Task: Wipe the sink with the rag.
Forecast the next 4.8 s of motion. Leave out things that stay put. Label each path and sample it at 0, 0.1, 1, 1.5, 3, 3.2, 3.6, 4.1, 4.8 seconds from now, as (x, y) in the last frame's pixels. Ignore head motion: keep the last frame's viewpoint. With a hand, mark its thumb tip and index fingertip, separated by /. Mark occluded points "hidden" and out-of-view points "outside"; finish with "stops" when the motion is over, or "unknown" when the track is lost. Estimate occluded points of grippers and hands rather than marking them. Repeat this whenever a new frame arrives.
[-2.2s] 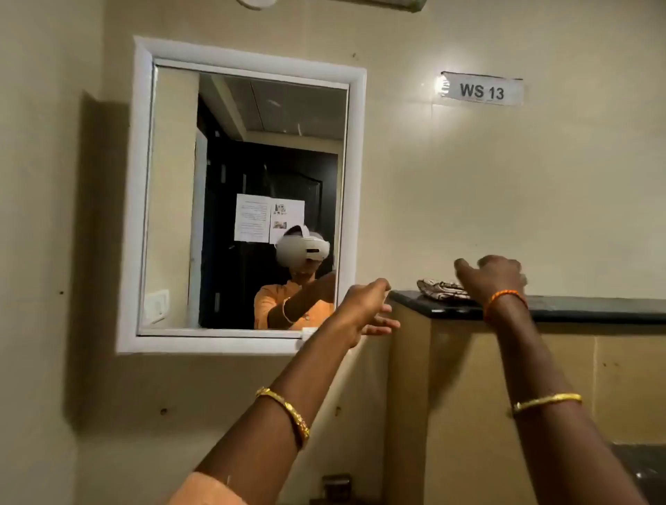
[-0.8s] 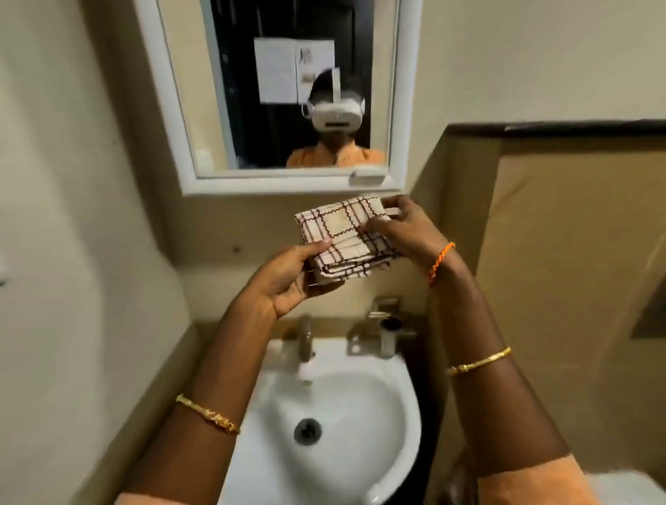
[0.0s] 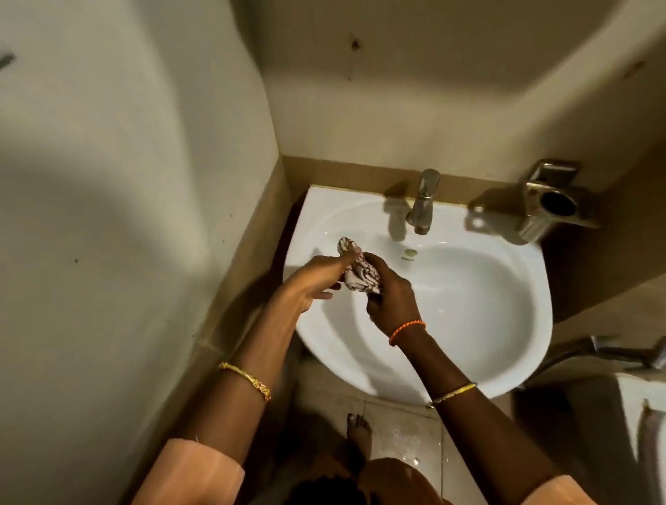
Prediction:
white checkered rag: (358, 269) (366, 251) (378, 217) (363, 221) (364, 205) (356, 202) (315, 205) (326, 203) (307, 218)
left hand: (358, 248)/(360, 267) (335, 237)/(330, 250) (301, 254)/(294, 245) (303, 256)/(292, 244) (302, 255)/(293, 244) (303, 255)/(295, 244) (302, 253)/(296, 245) (292, 274)/(283, 271) (269, 265)/(269, 273)
right hand: (376, 293)/(368, 252) (387, 276)/(377, 234) (383, 233)/(374, 222) (369, 235)/(359, 214) (360, 223)/(359, 195) (348, 210)/(351, 193) (306, 213)/(299, 193) (325, 217)/(310, 191) (311, 233)/(290, 208)

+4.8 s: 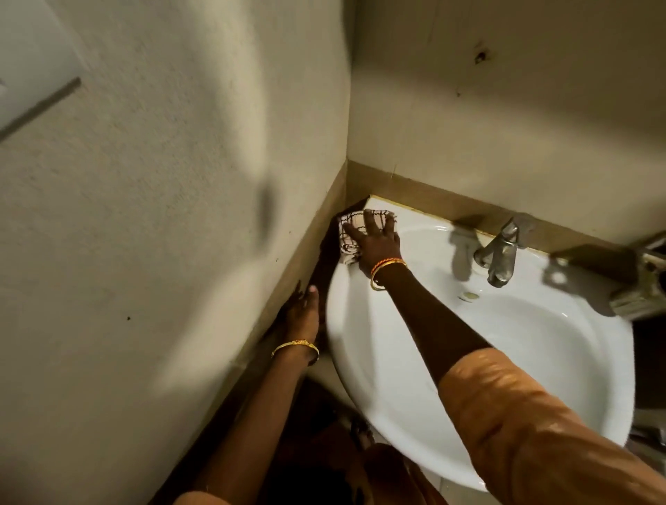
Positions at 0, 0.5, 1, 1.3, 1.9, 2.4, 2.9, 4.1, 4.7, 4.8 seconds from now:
white checkered rag: (362, 232) (339, 279) (343, 362) (328, 341) (348, 391) (456, 484) (392, 454) (538, 498) (591, 443) (568, 471)
left hand: (316, 284)/(312, 287) (289, 284)/(310, 295) (283, 295)/(297, 305) (292, 297)/(327, 309) (342, 345)/(328, 314) (365, 378)/(331, 346) (363, 381)/(332, 358) (447, 495)/(437, 440) outside/(498, 472) (539, 503)/(511, 470)
right hand: (363, 251)/(346, 218) (332, 300)/(324, 268) (345, 371)/(333, 343) (324, 358)/(321, 327) (348, 400)/(351, 364) outside/(444, 485) (393, 481)/(398, 431) outside/(521, 470) (603, 466)/(579, 422) (576, 500)/(565, 449)

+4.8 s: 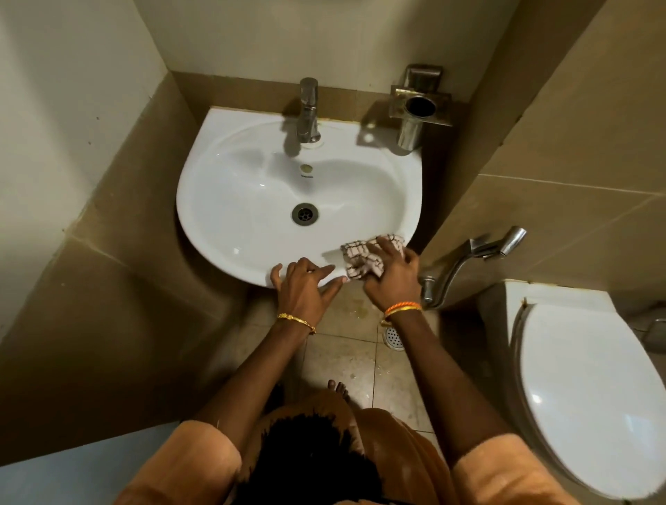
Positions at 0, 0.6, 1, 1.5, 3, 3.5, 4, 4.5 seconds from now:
white checkered rag: (368, 256) (408, 198) (407, 177) (401, 167) (341, 132) (344, 124) (340, 146) (300, 160)
left hand: (343, 277)/(333, 271) (378, 273)/(368, 257) (377, 270)/(370, 252) (243, 233)/(233, 225) (193, 199)/(179, 210) (192, 200)/(176, 209) (188, 195)/(171, 204) (186, 194)/(170, 203)
right hand: (370, 270)/(370, 246) (393, 217)/(404, 191) (404, 203)/(407, 169) (401, 191)/(395, 176) (327, 155)/(327, 139) (325, 138)/(328, 125) (323, 172)/(326, 145) (288, 167)/(295, 154)

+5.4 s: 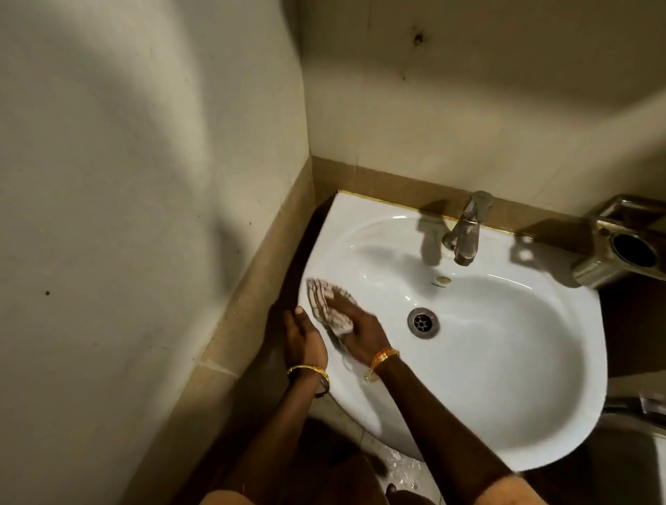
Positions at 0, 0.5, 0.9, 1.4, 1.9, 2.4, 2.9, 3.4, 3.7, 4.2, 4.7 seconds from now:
white checkered rag: (330, 306) (404, 273) (401, 275) (380, 267) (357, 349) (377, 323) (354, 279) (371, 370) (347, 351) (406, 326) (382, 375)
left hand: (297, 306)/(282, 304) (298, 310)/(292, 310) (299, 306)/(284, 302) (300, 306)/(285, 302) (301, 308)/(290, 305) (300, 308)/(289, 305) (299, 308)/(291, 304) (300, 305)/(302, 305) stops
right hand: (331, 323)/(326, 298) (396, 299)/(406, 271) (384, 283)/(412, 274) (371, 274)/(389, 256) (366, 356)/(346, 339) (368, 335)/(368, 318) (347, 277)/(352, 262) (379, 385)/(365, 376) (361, 369)/(337, 355) (409, 343)/(400, 327) (388, 399)/(371, 373)

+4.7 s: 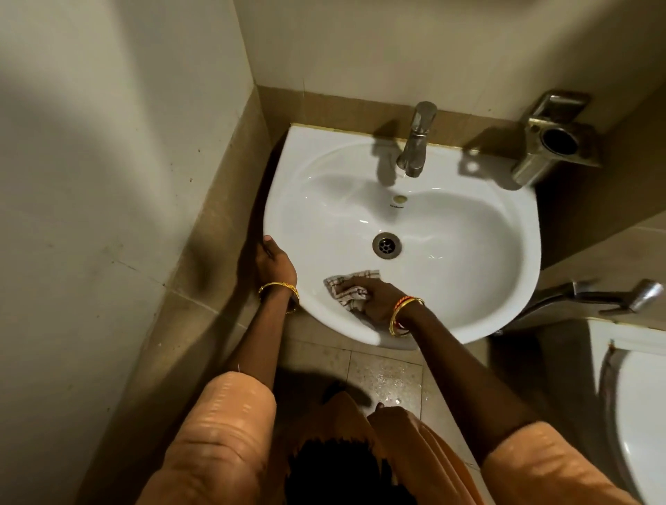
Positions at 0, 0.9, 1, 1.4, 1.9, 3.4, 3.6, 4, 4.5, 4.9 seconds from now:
white checkered rag: (351, 289) (371, 306) (412, 308) (325, 299) (442, 336) (417, 206) (389, 225) (412, 246) (436, 239) (375, 270)
left hand: (264, 239)/(269, 239) (291, 274)/(278, 281) (291, 273)/(280, 283) (293, 271)/(278, 279) (307, 267)/(280, 278) (290, 255)/(257, 250) (290, 256)/(257, 252) (290, 256)/(257, 251) (290, 257)/(257, 255) (291, 255)/(259, 257)
right hand: (358, 308)/(341, 290) (365, 303)/(365, 312) (403, 311)/(406, 315) (327, 305)/(324, 279) (447, 334)/(413, 323) (412, 228)/(420, 197) (404, 251)/(391, 224) (407, 264)/(410, 241) (424, 257)/(421, 235) (367, 286)/(374, 261)

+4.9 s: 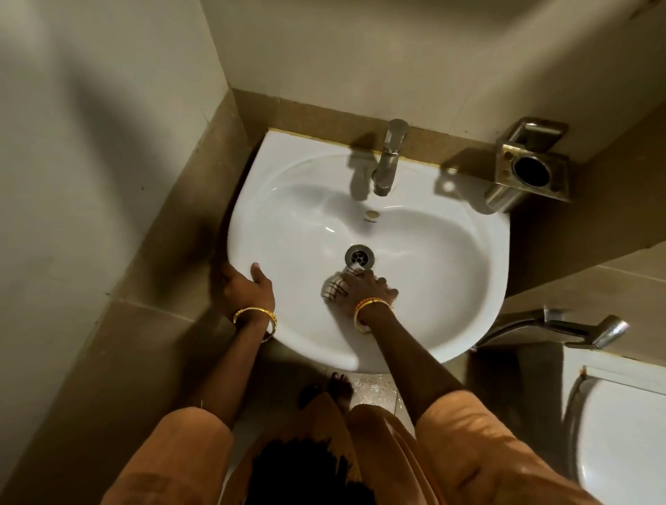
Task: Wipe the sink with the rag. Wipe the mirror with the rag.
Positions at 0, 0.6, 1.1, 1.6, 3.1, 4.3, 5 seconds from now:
white checkered rag: (342, 284) (357, 260) (361, 301) (458, 285) outside hidden hidden
left hand: (254, 265)/(224, 264) (252, 266)/(222, 260) (254, 265)/(225, 262) (253, 264)/(225, 263) (239, 23)/(260, 48) unknown
right hand: (331, 300)/(343, 274) (347, 275)/(351, 254) (362, 309)/(354, 290) (435, 307)/(453, 286) outside unknown

